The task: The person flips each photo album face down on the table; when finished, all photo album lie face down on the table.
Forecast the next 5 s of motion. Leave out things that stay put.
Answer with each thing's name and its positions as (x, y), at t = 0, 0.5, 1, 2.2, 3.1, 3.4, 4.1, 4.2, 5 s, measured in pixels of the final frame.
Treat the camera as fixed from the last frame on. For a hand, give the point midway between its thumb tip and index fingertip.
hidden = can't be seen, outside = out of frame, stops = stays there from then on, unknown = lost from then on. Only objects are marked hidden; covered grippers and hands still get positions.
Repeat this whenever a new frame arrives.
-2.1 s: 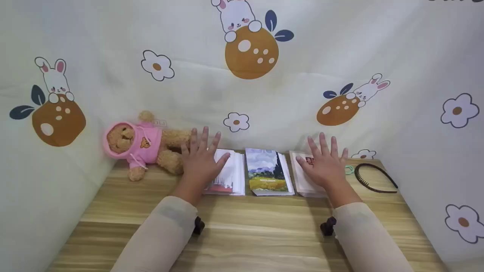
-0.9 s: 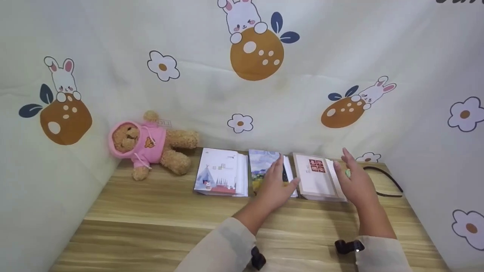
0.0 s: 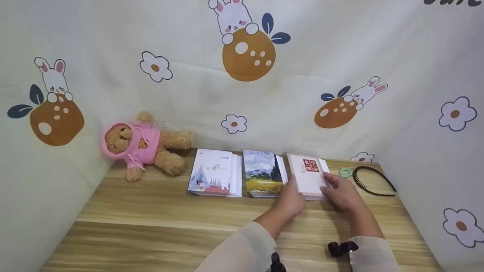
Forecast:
beige photo album with red characters: (309, 175) (308, 170) (312, 164) (314, 170) (311, 177) stops
green photo album with landscape painting: (263, 174) (263, 174) (263, 174) (263, 174) (263, 174) (263, 174) (263, 173) (262, 172) (260, 163)
left hand: (292, 186) (296, 168) (308, 165) (308, 185) (281, 171) (253, 162) (244, 173) (243, 175) (255, 158)
right hand: (319, 182) (308, 176) (317, 157) (330, 167) (320, 165) (299, 161) (275, 173) (272, 175) (263, 167)

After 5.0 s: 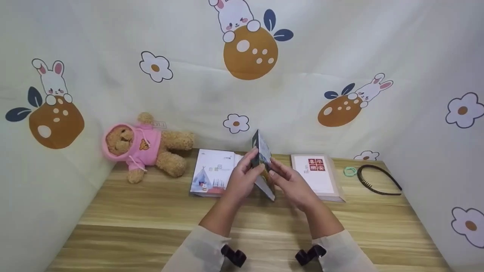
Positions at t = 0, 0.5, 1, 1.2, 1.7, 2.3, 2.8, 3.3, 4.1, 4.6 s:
green photo album with landscape painting: (263, 163) (269, 162) (268, 164) (272, 164) (269, 166) (267, 172) stops
white photo album with tent illustration: (216, 173) (216, 173) (216, 173) (216, 173) (216, 173) (216, 173) (216, 173) (217, 173) (216, 166) (215, 159)
left hand: (258, 158) (263, 164) (261, 163) (263, 164) (265, 176) (254, 168) (211, 159) (196, 162) (197, 163) (206, 154)
right hand: (266, 167) (274, 158) (273, 161) (276, 162) (283, 168) (280, 171) (247, 172) (226, 169) (219, 171) (213, 151)

